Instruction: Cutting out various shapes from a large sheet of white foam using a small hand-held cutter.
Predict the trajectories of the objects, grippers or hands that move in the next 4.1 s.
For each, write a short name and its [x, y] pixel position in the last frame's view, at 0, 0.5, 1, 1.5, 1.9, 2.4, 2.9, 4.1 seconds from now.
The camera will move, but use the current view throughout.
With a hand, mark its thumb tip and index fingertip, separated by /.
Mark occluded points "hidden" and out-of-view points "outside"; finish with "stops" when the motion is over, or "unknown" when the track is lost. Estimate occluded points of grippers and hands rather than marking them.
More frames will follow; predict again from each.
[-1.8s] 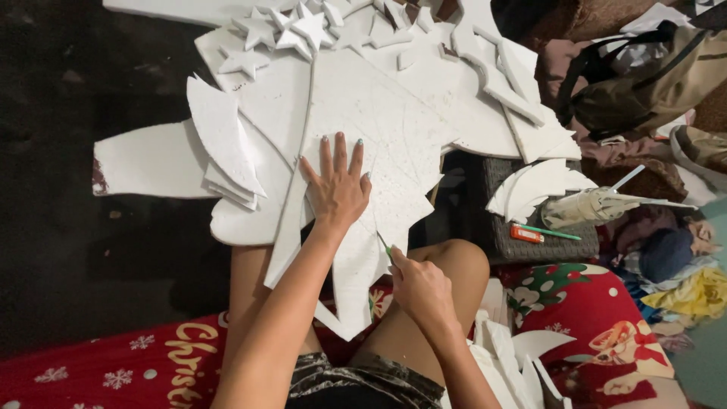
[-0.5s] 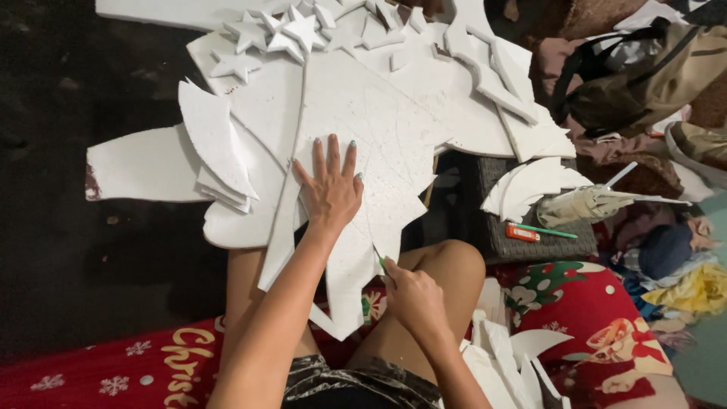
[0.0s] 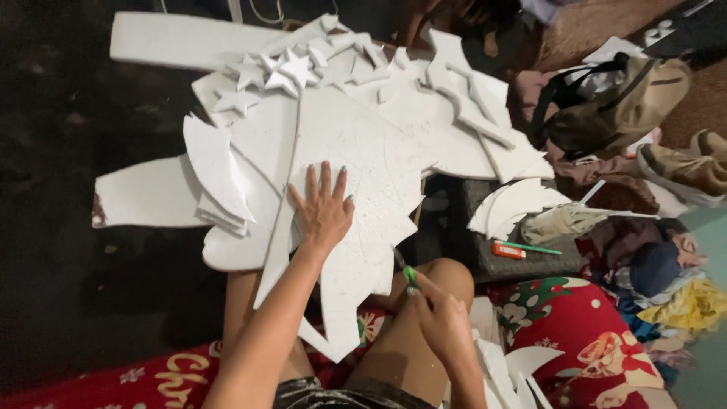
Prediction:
green-handled cutter knife: [408, 272] [390, 257] [391, 260] [356, 200] [378, 206] [358, 210] stops
large jagged white foam sheet with traced outlines: [354, 204] [352, 204] [352, 208] [350, 204] [356, 203] [375, 227] [374, 220] [374, 220]
left hand: [349, 199]/[341, 169] [301, 189]/[295, 163] [309, 198]/[300, 173] [310, 176]/[311, 155] [317, 189]/[314, 166] [333, 201]/[330, 174] stops
right hand: [417, 297]/[414, 275] [391, 276]/[383, 275] [393, 274]/[381, 276] [359, 214]/[358, 209] [379, 218]/[375, 220] [358, 223]/[363, 215] [359, 225]/[363, 217] [367, 225]/[368, 225]

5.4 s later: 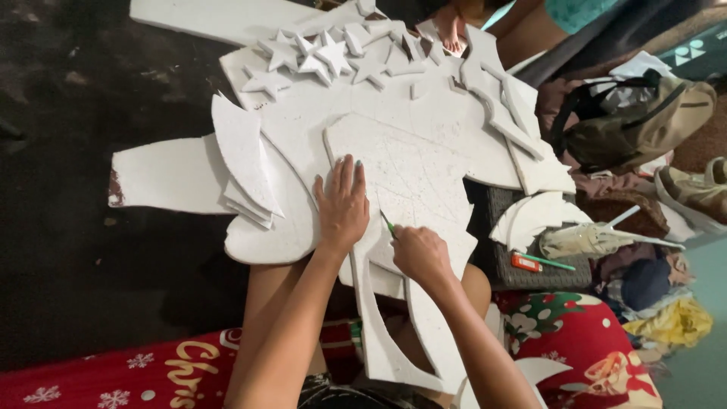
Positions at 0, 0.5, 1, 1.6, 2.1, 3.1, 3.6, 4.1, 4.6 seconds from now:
green-handled cutter knife: [391, 228] [390, 229] [390, 230] [395, 236] [397, 241] [403, 253] [404, 257] [405, 261] [387, 236]
large jagged white foam sheet with traced outlines: [400, 222] [400, 222] [400, 222] [400, 222] [400, 222] [400, 222] [400, 222] [397, 222] [391, 208]
left hand: [362, 194]/[361, 167] [362, 194]/[361, 167] [362, 193]/[360, 165] [362, 193]/[361, 166] [362, 193]/[361, 166] [361, 192]/[360, 166] [360, 193]/[360, 165] [359, 191]/[359, 165] [354, 198]/[344, 164]
right hand: [396, 243]/[397, 241] [397, 246]/[395, 232] [399, 246]/[395, 233] [406, 254]/[401, 240] [408, 258]/[403, 245] [413, 269]/[409, 258] [417, 273]/[410, 260] [416, 279]/[411, 266] [394, 253]/[390, 240]

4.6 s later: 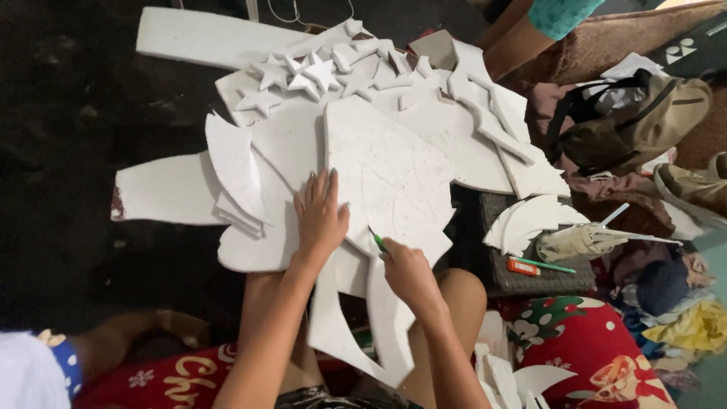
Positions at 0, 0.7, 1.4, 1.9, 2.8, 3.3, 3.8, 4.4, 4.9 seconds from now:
green-handled cutter knife: [378, 241] [370, 236] [372, 239] [374, 244] [379, 254] [381, 261] [383, 263] [364, 230] [365, 232]
large jagged white foam sheet with traced outlines: [381, 214] [378, 209] [376, 210] [376, 210] [376, 210] [376, 210] [376, 215] [368, 192] [364, 190]
right hand: [385, 257]/[381, 245] [382, 246]/[377, 240] [384, 252]/[378, 242] [383, 258]/[380, 247] [389, 267]/[385, 257] [392, 276]/[388, 267] [391, 276]/[387, 264] [369, 245]/[368, 233] [373, 247]/[372, 234]

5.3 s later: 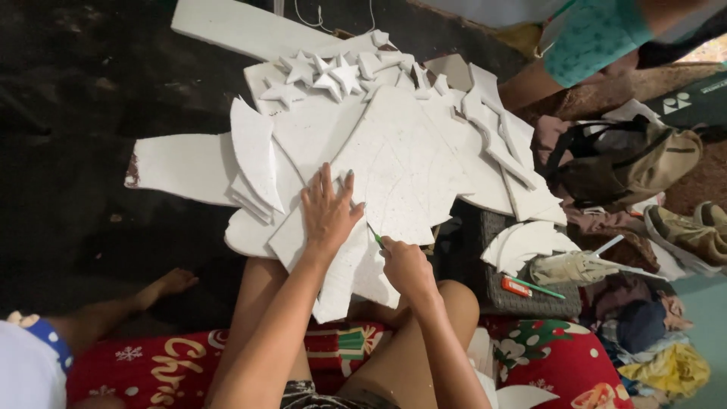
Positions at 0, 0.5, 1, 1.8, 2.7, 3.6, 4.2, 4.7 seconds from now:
green-handled cutter knife: [378, 239] [377, 242] [382, 249] [384, 253] [382, 258] [384, 258] [427, 270] [398, 290]
left hand: [360, 204]/[349, 175] [360, 204]/[350, 177] [362, 206]/[350, 179] [369, 211]/[347, 176] [368, 212]/[348, 179] [367, 212]/[348, 178] [359, 205]/[344, 173] [379, 274]/[347, 215]
right hand: [388, 254]/[386, 243] [387, 256]/[383, 245] [393, 265]/[388, 254] [393, 273]/[390, 259] [392, 277]/[388, 267] [400, 280]/[391, 266] [435, 296]/[431, 286] [399, 309]/[391, 310]

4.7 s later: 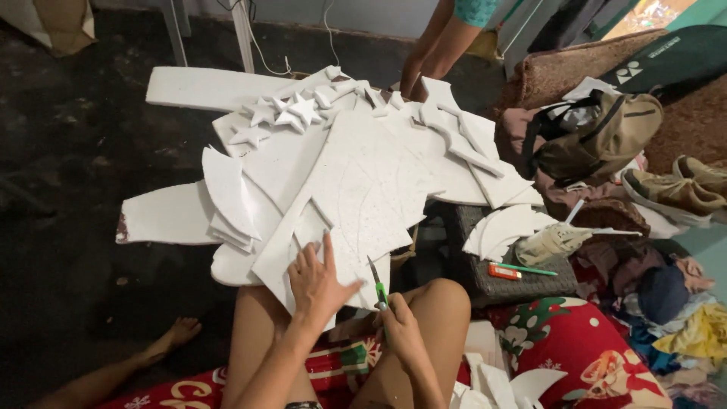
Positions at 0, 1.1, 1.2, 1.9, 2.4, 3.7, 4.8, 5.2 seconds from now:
green-handled cutter knife: [381, 291] [432, 269] [435, 271] [435, 272] [436, 271] [437, 265] stops
large jagged white foam sheet with traced outlines: [357, 209] [369, 200] [372, 202] [373, 206] [373, 205] [370, 211] [369, 211] [364, 215]
left hand: [365, 281]/[325, 231] [344, 232]/[339, 234] [345, 234]/[336, 234] [338, 237]/[338, 242] [344, 238]/[340, 245] [367, 287]/[361, 271] [373, 295]/[367, 274] [369, 294]/[363, 275]
right hand: [384, 308]/[377, 310] [408, 267]/[415, 271] [410, 270]/[416, 273] [412, 268]/[416, 269] [411, 268]/[416, 268] [411, 263]/[417, 267] [409, 264]/[414, 267] [407, 263]/[410, 266]

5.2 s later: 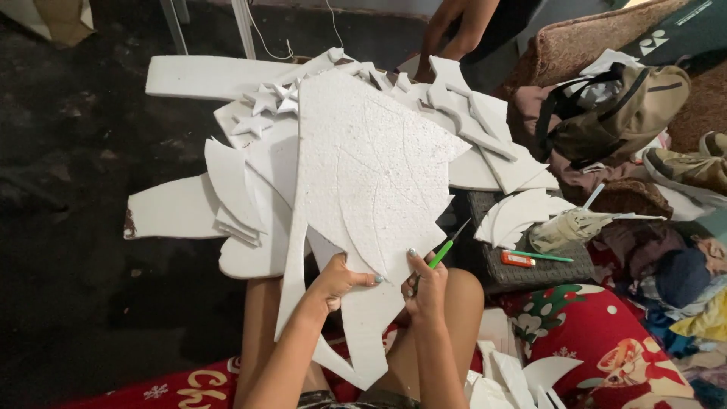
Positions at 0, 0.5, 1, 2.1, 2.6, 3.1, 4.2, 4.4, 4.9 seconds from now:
green-handled cutter knife: [442, 251] [442, 251] [445, 250] [439, 256] [435, 254] [435, 252] [447, 260] [406, 244] [405, 245]
large jagged white foam sheet with traced outlines: [369, 202] [368, 200] [372, 197] [370, 199] [363, 213] [363, 214] [357, 216] [366, 212] [374, 211]
curved crescent-shaped white foam piece: [359, 224] [357, 221] [360, 219] [357, 226] [353, 226] [357, 224] [358, 225] [370, 226] [372, 234]
left hand: [375, 284]/[370, 264] [375, 282]/[369, 264] [375, 279]/[369, 255] [332, 199]/[311, 229] [331, 204]/[310, 234] [348, 206]/[325, 224] [336, 215]/[336, 219] [343, 222]/[336, 218] [344, 218]/[336, 227]
right hand: [414, 252]/[418, 254] [414, 251]/[417, 252] [418, 251]/[422, 253] [413, 258]/[418, 261] [409, 257]/[412, 260] [411, 254]/[415, 258] [421, 259]/[430, 257] [387, 248]/[383, 249] [378, 255]/[379, 259]

